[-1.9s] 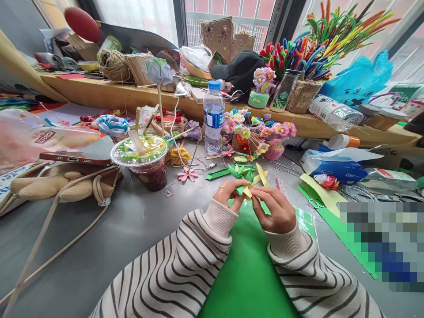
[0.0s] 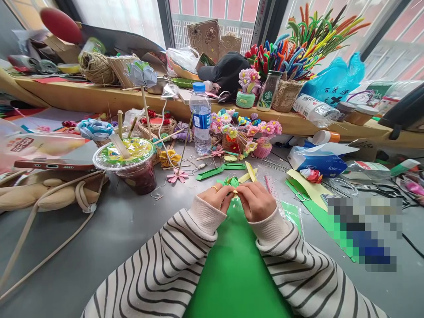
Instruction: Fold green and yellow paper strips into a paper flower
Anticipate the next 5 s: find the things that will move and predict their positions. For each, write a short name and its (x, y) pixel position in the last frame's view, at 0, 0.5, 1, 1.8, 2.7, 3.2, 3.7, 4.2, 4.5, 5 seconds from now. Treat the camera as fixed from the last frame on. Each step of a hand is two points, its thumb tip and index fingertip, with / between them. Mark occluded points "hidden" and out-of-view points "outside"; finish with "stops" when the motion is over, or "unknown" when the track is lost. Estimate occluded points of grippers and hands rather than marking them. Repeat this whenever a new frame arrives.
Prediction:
green and yellow folded paper flower: (234, 187) (233, 186) (233, 186) (233, 186) (232, 173) (232, 172) (232, 172) (232, 172) (234, 174) (236, 175)
left hand: (232, 193)/(233, 191) (232, 191)/(232, 191) (232, 191)/(231, 193) (232, 191)/(232, 191) (234, 188)/(231, 180) (236, 188)/(232, 182) (237, 188)/(230, 184) (237, 189)/(230, 185) (240, 189)/(231, 187) (241, 194)/(226, 172)
right hand: (238, 193)/(235, 190) (238, 194)/(234, 191) (238, 195)/(235, 191) (237, 194)/(235, 190) (234, 195)/(230, 189) (233, 196)/(229, 189) (236, 193)/(231, 185) (236, 194)/(230, 188) (238, 189)/(235, 184) (238, 184)/(239, 183)

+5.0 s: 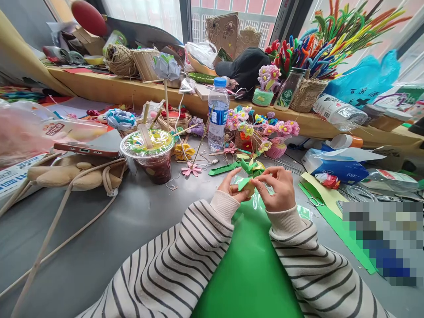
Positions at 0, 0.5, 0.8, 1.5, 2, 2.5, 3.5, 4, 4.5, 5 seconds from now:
left hand: (256, 191)/(240, 169) (257, 192)/(246, 168) (255, 192)/(249, 174) (251, 190)/(246, 177) (251, 190)/(242, 174) (244, 192)/(245, 176) (248, 187)/(238, 175) (247, 183)/(233, 176) (246, 188)/(235, 180) (246, 188)/(253, 180)
right hand: (253, 181)/(254, 180) (259, 179)/(259, 179) (258, 180)/(258, 179) (255, 189)/(254, 186) (255, 188)/(256, 185) (249, 187)/(251, 186) (250, 188)/(249, 188) (250, 188)/(251, 186) stops

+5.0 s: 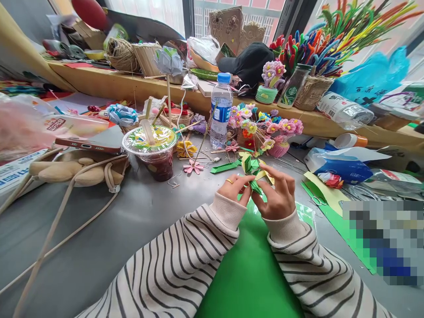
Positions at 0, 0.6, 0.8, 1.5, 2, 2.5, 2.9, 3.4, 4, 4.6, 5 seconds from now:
green and yellow folded paper flower: (254, 176) (252, 177) (252, 177) (253, 178) (252, 184) (254, 185) (255, 183) (252, 184) (253, 185) (253, 174) (252, 175)
left hand: (249, 186)/(256, 179) (248, 188)/(254, 181) (246, 189)/(253, 182) (251, 184)/(250, 178) (256, 187)/(252, 182) (254, 187)/(250, 181) (254, 186)/(246, 179) (255, 191)/(247, 181) (258, 194)/(248, 183) (256, 188)/(250, 177) (249, 185)/(247, 180)
right hand: (253, 187)/(254, 183) (251, 187)/(252, 185) (251, 189)/(251, 188) (252, 185)/(254, 183) (253, 185)/(254, 188) (256, 182)/(257, 186) (253, 186)/(255, 185) (255, 186)/(255, 188) (257, 184)/(257, 188) (255, 187)/(255, 192) (253, 192)/(259, 193)

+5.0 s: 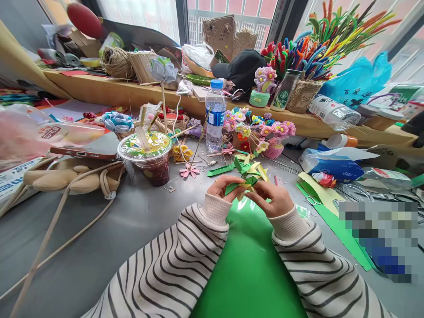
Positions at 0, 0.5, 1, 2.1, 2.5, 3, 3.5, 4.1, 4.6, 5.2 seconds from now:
left hand: (243, 187)/(242, 183) (244, 188)/(244, 183) (245, 190)/(244, 186) (250, 192)/(240, 178) (250, 193)/(244, 188) (244, 190)/(241, 185) (245, 194)/(242, 191) (246, 194)/(243, 193) (245, 191)/(244, 189) (247, 190)/(241, 187)
right hand: (248, 194)/(254, 195) (255, 191)/(256, 182) (256, 189)/(256, 185) (253, 189)/(252, 184) (251, 192)/(251, 186) (251, 191)/(252, 187) (248, 193)/(250, 189) (248, 193)/(250, 190) (250, 189)/(250, 190) (250, 189)/(249, 188)

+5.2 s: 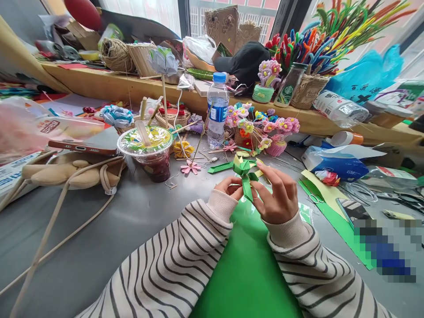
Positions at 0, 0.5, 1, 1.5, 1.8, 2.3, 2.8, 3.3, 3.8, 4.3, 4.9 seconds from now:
green and yellow folded paper flower: (246, 173) (245, 175) (241, 175) (240, 177) (240, 176) (240, 177) (241, 177) (245, 179) (252, 177) (249, 182) (249, 185)
left hand: (250, 187)/(243, 184) (245, 180)/(242, 178) (246, 178)/(243, 175) (246, 181)/(245, 177) (245, 179)/(244, 177) (246, 181)/(243, 178) (246, 181)/(243, 178) (245, 180)/(244, 182) (252, 183)/(246, 185) (251, 188)/(245, 193) (247, 189)/(244, 193)
right hand: (252, 186)/(251, 185) (252, 187)/(249, 184) (251, 187)/(244, 181) (250, 189)/(243, 186) (249, 188)/(244, 185) (249, 189)/(246, 191) (250, 189)/(245, 190) (255, 191)/(254, 189) (256, 186)/(256, 183) (252, 186)/(253, 188) (249, 186)/(253, 189)

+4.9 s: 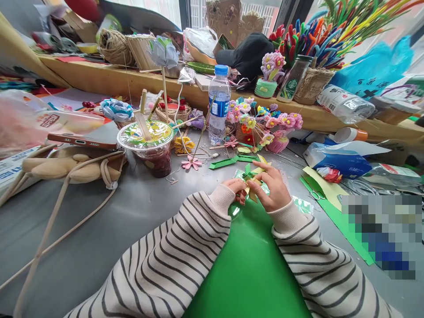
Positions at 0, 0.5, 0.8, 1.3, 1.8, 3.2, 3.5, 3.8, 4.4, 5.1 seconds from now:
green and yellow folded paper flower: (250, 181) (252, 185) (252, 186) (249, 177) (251, 172) (246, 167) (244, 168) (242, 171) (244, 170) (249, 175)
left hand: (248, 185)/(245, 189) (249, 185)/(245, 191) (248, 187)/(246, 192) (257, 187)/(251, 184) (256, 185)/(245, 180) (253, 182)/(241, 180) (252, 185)/(242, 182) (250, 187)/(242, 184) (251, 186)/(242, 183) (259, 192)/(245, 188)
right hand: (250, 182)/(254, 185) (254, 181)/(257, 189) (254, 182)/(256, 190) (252, 182)/(253, 185) (251, 184)/(254, 183) (248, 176)/(250, 180) (249, 176)/(248, 179) (249, 177)/(245, 181) (249, 177)/(249, 180) (255, 182)/(257, 187)

